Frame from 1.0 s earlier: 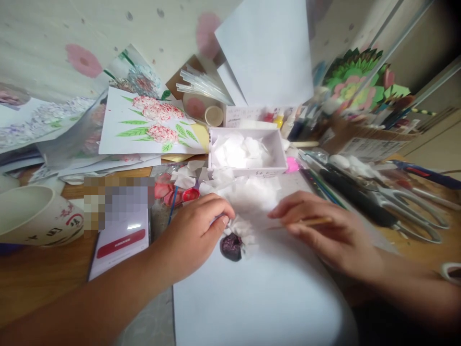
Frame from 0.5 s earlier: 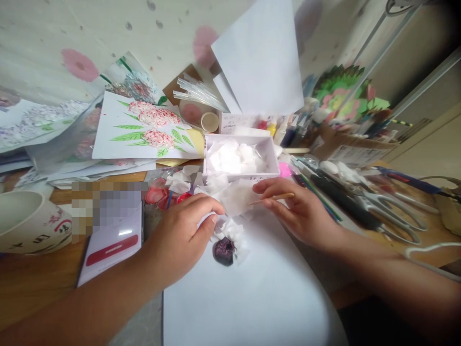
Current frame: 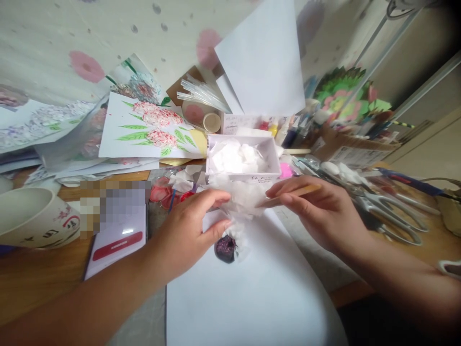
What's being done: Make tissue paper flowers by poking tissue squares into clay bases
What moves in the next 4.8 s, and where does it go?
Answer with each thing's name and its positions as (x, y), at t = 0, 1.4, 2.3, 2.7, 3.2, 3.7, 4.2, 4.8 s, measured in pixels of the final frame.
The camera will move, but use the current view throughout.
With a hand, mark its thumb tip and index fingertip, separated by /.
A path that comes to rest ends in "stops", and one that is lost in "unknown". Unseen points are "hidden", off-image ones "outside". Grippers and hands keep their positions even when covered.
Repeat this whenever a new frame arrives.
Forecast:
thin wooden poking stick: (290, 196) (270, 215) (252, 254) (252, 261) (282, 211) (274, 222) (258, 227) (261, 255)
white tissue square: (247, 198) (236, 226) (233, 251) (234, 253) hidden hidden hidden hidden
white tissue square: hidden hidden hidden hidden (243, 201) (238, 229) (227, 225) (236, 249)
left hand: (228, 219)/(230, 199) (227, 219)/(232, 223) (226, 248)/(235, 256) (223, 250)/(232, 263) (215, 262)/(237, 270) (225, 236)/(234, 220) (218, 224)/(216, 232) (221, 255)/(219, 269)
right hand: (283, 197)/(282, 203) (264, 215)/(262, 221) (249, 259)/(247, 267) (248, 265)/(244, 275) (272, 215)/(271, 219) (266, 227)/(261, 234) (250, 234)/(250, 241) (256, 260)/(254, 265)

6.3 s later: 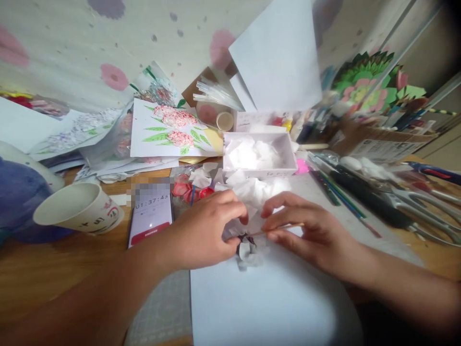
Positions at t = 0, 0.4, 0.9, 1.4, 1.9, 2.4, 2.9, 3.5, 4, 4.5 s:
thin wooden poking stick: (276, 229) (276, 247) (283, 216) (283, 229) (280, 249) (277, 244) (285, 252) (291, 205) (300, 206) (295, 258)
white tissue square: (249, 231) (254, 258) hidden hidden hidden hidden hidden hidden hidden hidden
white tissue square: hidden hidden (256, 203) (256, 213) (257, 233) (257, 235) (251, 246) hidden hidden hidden
white tissue square: hidden hidden hidden hidden hidden hidden hidden (256, 197) (258, 196) (259, 248)
left hand: (234, 234)/(243, 227) (232, 228)/(237, 233) (242, 227)/(247, 218) (238, 213)/(242, 220) (247, 244)/(244, 257) (247, 247)/(245, 255) (244, 247)/(250, 245) (237, 257)/(253, 271) (238, 256)/(252, 270) (244, 255)/(248, 264)
right hand: (269, 234)/(266, 236) (270, 254)/(268, 258) (275, 221)/(271, 222) (276, 235)/(271, 236) (277, 254)/(273, 258) (272, 246)/(269, 252) (283, 253)/(279, 257) (281, 210)/(277, 211) (290, 210)/(283, 212) (288, 258)/(279, 262)

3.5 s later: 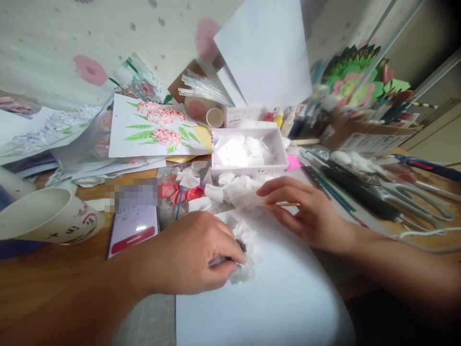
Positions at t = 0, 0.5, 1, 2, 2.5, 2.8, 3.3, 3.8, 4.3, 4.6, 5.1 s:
thin wooden poking stick: (281, 204) (289, 205) (284, 261) (286, 205) (311, 190) (278, 254) (270, 243) (264, 253) (304, 187) (297, 201) (319, 205)
white tissue square: (245, 197) (246, 196) (248, 251) hidden hidden hidden hidden hidden hidden hidden hidden
white tissue square: hidden hidden hidden (247, 194) (253, 200) (245, 249) (243, 231) (243, 233) hidden hidden hidden
left hand: (226, 261)/(243, 275) (227, 260)/(242, 274) (233, 259)/(238, 268) (230, 258)/(240, 267) (231, 253)/(237, 262) (239, 234)/(223, 252) (233, 249)/(225, 258) (234, 253)/(231, 252) (236, 264)/(244, 247) (235, 276)/(251, 261) (232, 242)/(233, 253)
right hand: (271, 209)/(266, 211) (279, 210)/(271, 212) (276, 262)/(268, 266) (282, 205)/(275, 207) (303, 192)/(304, 194) (269, 260)/(260, 269) (263, 247)/(257, 253) (259, 254)/(254, 264) (293, 190)/(293, 196) (292, 205)/(288, 208) (303, 211)/(294, 212)

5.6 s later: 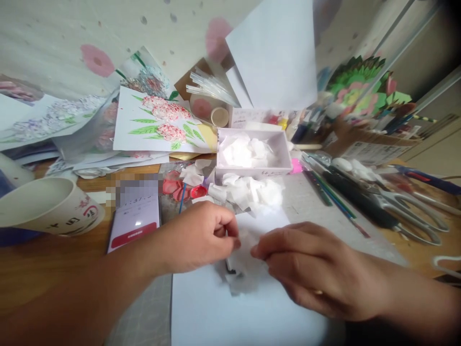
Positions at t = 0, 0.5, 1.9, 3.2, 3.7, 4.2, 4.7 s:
thin wooden poking stick: (290, 276) (277, 260) (272, 258) (273, 242) (273, 246) (269, 231) (279, 255)
white tissue square: (246, 252) (241, 236) (250, 240) (252, 249) (252, 250) (251, 258) (251, 258)
left hand: (241, 242)/(232, 248) (239, 225)/(231, 232) (244, 252)/(240, 263) (236, 266)/(240, 259) (234, 253)/(236, 256) (233, 250)/(235, 254) (241, 268)/(240, 256)
right hand: (281, 277)/(270, 279) (272, 267)/(263, 267) (269, 261)/(263, 268) (268, 244)/(269, 252) (271, 249)/(273, 254) (263, 237)/(261, 240) (275, 265)/(274, 267)

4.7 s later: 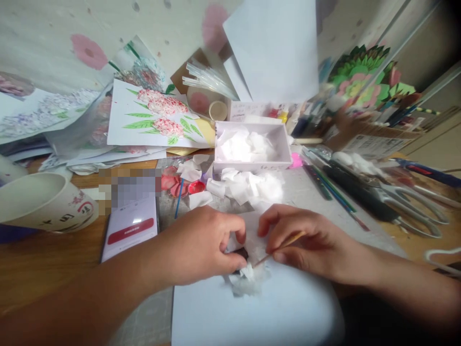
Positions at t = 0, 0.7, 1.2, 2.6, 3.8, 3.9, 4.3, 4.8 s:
thin wooden poking stick: (278, 249) (302, 191) (297, 224) (302, 201) (316, 194) (313, 212) (297, 210) (300, 199)
white tissue square: hidden (261, 190) (251, 232) hidden hidden hidden hidden hidden
left hand: (240, 262)/(239, 251) (237, 264)/(240, 249) (240, 268)/(240, 249) (236, 270)/(235, 252) (218, 272)/(243, 274) (218, 274)/(244, 275) (220, 274)/(244, 272) (223, 260)/(228, 266)
right hand: (274, 259)/(273, 261) (291, 195)/(289, 197) (292, 228)/(286, 230) (292, 207)/(293, 218) (298, 200)/(295, 202) (296, 218)/(290, 219) (288, 219)/(284, 223) (285, 205)/(281, 205)

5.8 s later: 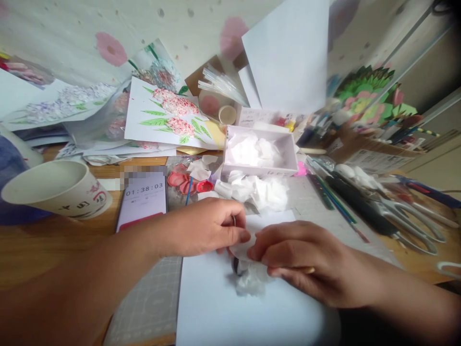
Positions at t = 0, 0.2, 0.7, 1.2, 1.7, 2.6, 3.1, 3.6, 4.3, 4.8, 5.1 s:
thin wooden poking stick: (285, 266) (287, 253) (280, 231) (268, 253) (314, 192) (319, 205) (295, 244) (271, 243) (314, 198) (308, 189) (302, 227)
white tissue square: (245, 248) (251, 240) (253, 241) (249, 247) hidden hidden hidden hidden hidden hidden hidden
white tissue square: hidden hidden hidden hidden (272, 194) (269, 196) (254, 238) (250, 244) hidden hidden hidden
white tissue square: hidden hidden hidden hidden hidden hidden hidden hidden (273, 196) (269, 197) (256, 232)
left hand: (249, 237)/(240, 237) (237, 246)/(238, 240) (239, 247)/(239, 246) (236, 243)/(242, 249) (241, 263)/(251, 257) (237, 262)/(248, 270) (235, 263)/(251, 273) (235, 258)/(248, 269) (236, 258)/(245, 256) (233, 263)/(246, 266) (234, 265)/(248, 268)
right hand: (275, 276)/(269, 281) (275, 262)/(269, 267) (274, 236)/(272, 242) (261, 258)/(258, 265) (303, 196)/(304, 205) (304, 209)/(300, 211) (285, 247)/(284, 253) (266, 251)/(265, 258) (303, 201)/(301, 204) (299, 191)/(294, 194) (291, 231)/(285, 234)

